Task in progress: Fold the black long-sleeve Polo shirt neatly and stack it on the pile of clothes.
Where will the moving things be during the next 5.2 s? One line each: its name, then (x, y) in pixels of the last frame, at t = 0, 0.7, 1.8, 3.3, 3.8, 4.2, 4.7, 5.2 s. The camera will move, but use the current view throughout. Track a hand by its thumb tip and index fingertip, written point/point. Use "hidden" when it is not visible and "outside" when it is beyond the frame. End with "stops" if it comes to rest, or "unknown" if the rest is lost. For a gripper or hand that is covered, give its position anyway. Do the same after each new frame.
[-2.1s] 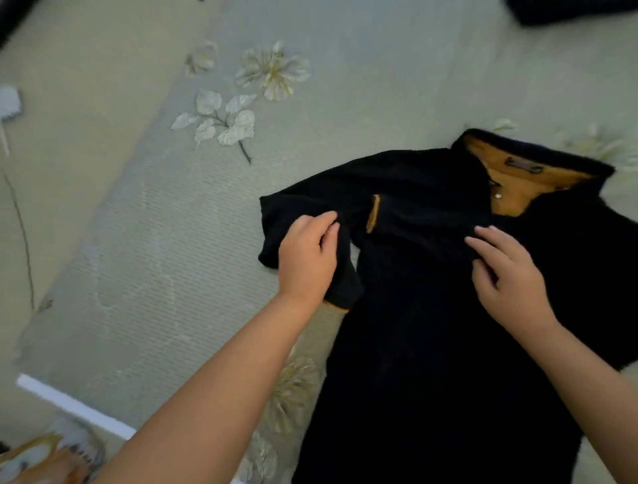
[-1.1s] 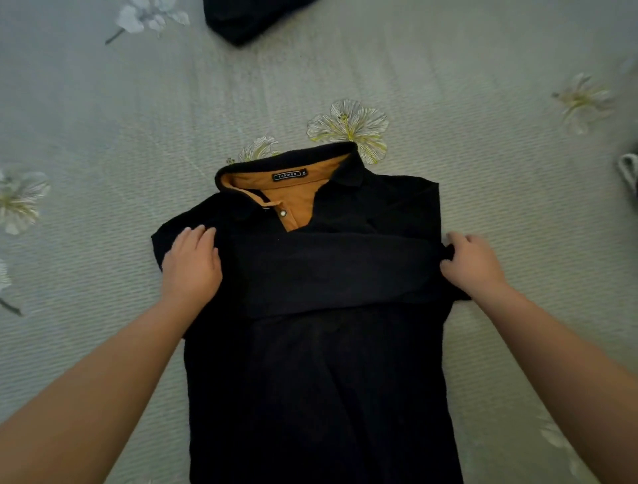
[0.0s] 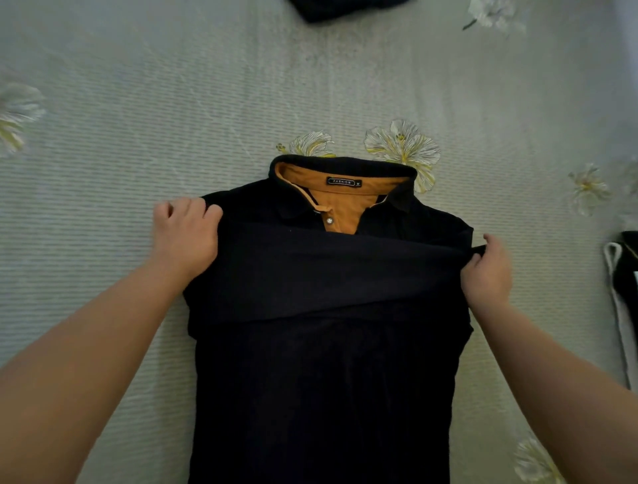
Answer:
black polo shirt with orange trim: (327, 344) (334, 360) (355, 412) (360, 446) (364, 457) outside outside (356, 402)
left hand: (202, 220)/(203, 216) (217, 311)/(253, 273) outside outside outside outside outside (210, 305)/(218, 243)
right hand: (479, 254)/(490, 234) (462, 292)/(473, 264) outside outside outside outside outside/(573, 458) (489, 297)/(490, 248)

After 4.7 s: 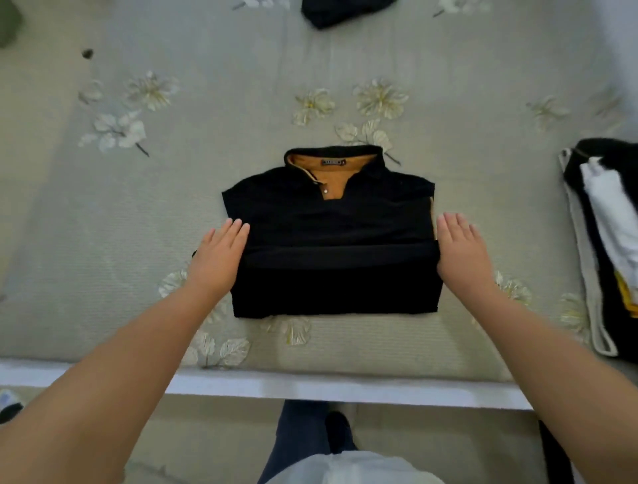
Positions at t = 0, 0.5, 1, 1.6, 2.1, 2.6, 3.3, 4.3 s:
black polo shirt with orange trim: (334, 245) (327, 209) (332, 210) (332, 209) (337, 203) (336, 206) (353, 203) (449, 196)
left hand: (227, 250)/(244, 212) (250, 157)/(255, 126) (261, 150)/(265, 139) (299, 158)/(295, 157) (282, 120)/(277, 133) (322, 191)/(318, 163) (394, 171)/(411, 160) (461, 138)/(467, 137)
right hand: (447, 250)/(444, 213) (419, 157)/(419, 128) (411, 153)/(418, 140) (394, 162)/(388, 155) (397, 136)/(408, 145) (392, 204)/(402, 200) (406, 242)/(432, 242) (526, 217)/(524, 205)

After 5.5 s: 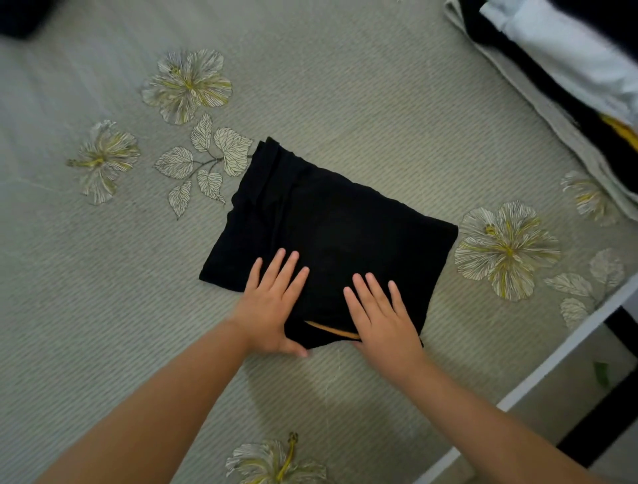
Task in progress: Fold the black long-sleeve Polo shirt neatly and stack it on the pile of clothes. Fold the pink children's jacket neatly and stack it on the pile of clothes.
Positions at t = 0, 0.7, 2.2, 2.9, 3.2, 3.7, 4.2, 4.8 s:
black polo shirt with orange trim: (334, 245) (368, 226) outside outside stops
left hand: (312, 353)/(304, 263) (307, 230)/(343, 185) (595, 66)/outside outside unknown
right hand: (358, 360)/(355, 302) (451, 265)/(429, 193) outside unknown

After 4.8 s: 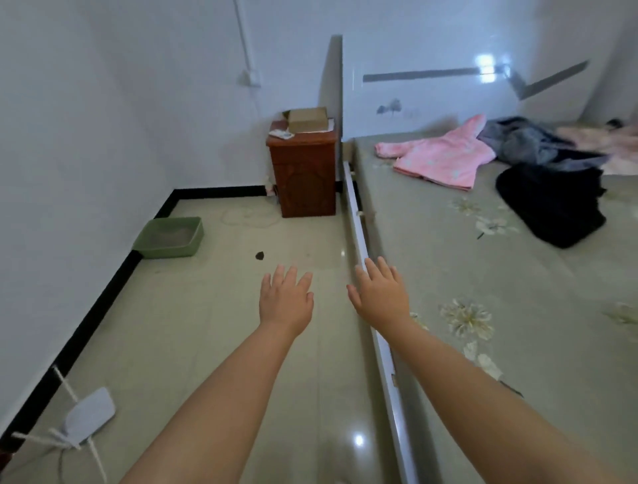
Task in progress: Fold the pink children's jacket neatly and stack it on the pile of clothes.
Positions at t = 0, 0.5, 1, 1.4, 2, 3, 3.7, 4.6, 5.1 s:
pink hooded children's jacket: (447, 158) (447, 158) (447, 158) (447, 158) (446, 164) (465, 185) (476, 258) (479, 315) (482, 330)
left hand: (310, 287)/(307, 265) (331, 152)/(333, 143) (401, 126)/(406, 123) (409, 137)/(413, 135) (387, 153)/(388, 150) (477, 127)/(480, 129) (490, 196)/(492, 201) (491, 256)/(494, 259) (522, 274)/(530, 278)
right hand: (349, 284)/(357, 263) (374, 153)/(383, 145) (439, 154)/(450, 148) (448, 148)/(457, 150) (408, 158)/(415, 159) (458, 176)/(454, 166) (469, 249)/(465, 248) (493, 294)/(505, 287) (558, 361)/(561, 375)

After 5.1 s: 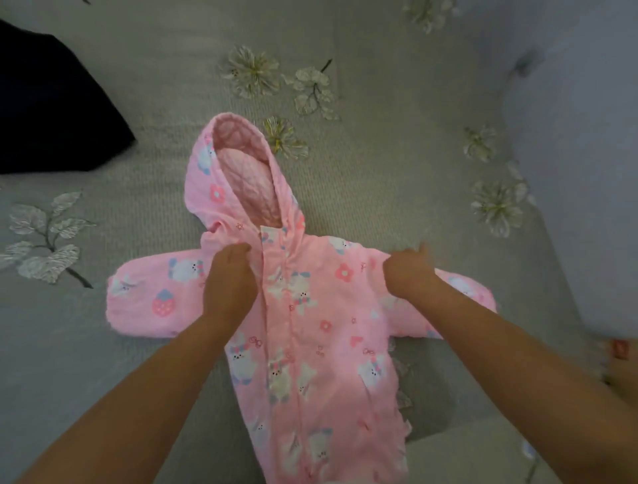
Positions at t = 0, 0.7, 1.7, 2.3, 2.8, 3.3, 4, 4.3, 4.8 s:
pink hooded children's jacket: (304, 324) (319, 292) (357, 270) (352, 315) (356, 312) (338, 311) (356, 316) (352, 275) (349, 252)
left hand: (237, 264)/(240, 249) (237, 219)/(233, 217) (280, 312)/(272, 291) (315, 358)/(308, 319) (308, 348)/(295, 325) (209, 309)/(195, 303) (314, 285)/(314, 271) (294, 187)/(280, 180) (287, 163)/(255, 145)
right hand: (391, 276)/(391, 269) (379, 234)/(382, 234) (431, 330)/(422, 311) (443, 309)/(449, 312) (432, 281)/(435, 266) (378, 317)/(364, 293) (421, 280)/(411, 274) (385, 177)/(381, 178) (367, 154)/(363, 141)

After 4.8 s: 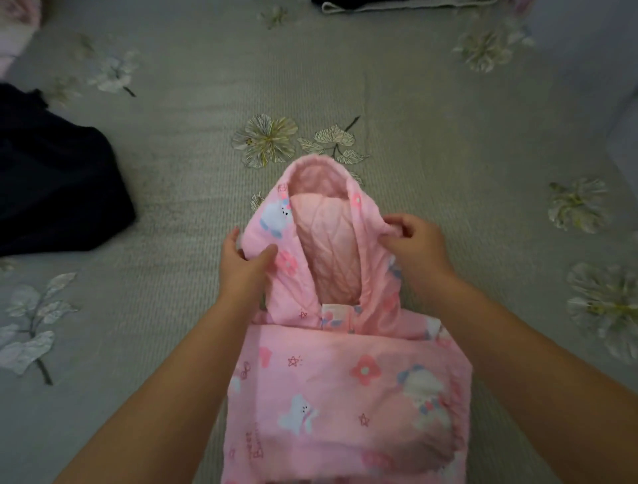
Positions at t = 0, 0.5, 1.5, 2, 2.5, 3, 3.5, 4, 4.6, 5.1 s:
pink hooded children's jacket: (344, 384) outside outside outside outside outside outside outside hidden hidden
left hand: (271, 248)/(237, 226) (233, 472)/(258, 452) outside/(290, 472) outside outside outside outside outside unknown
right hand: (381, 235)/(377, 216) outside/(379, 464) (337, 381)/(337, 351) outside outside outside outside outside unknown

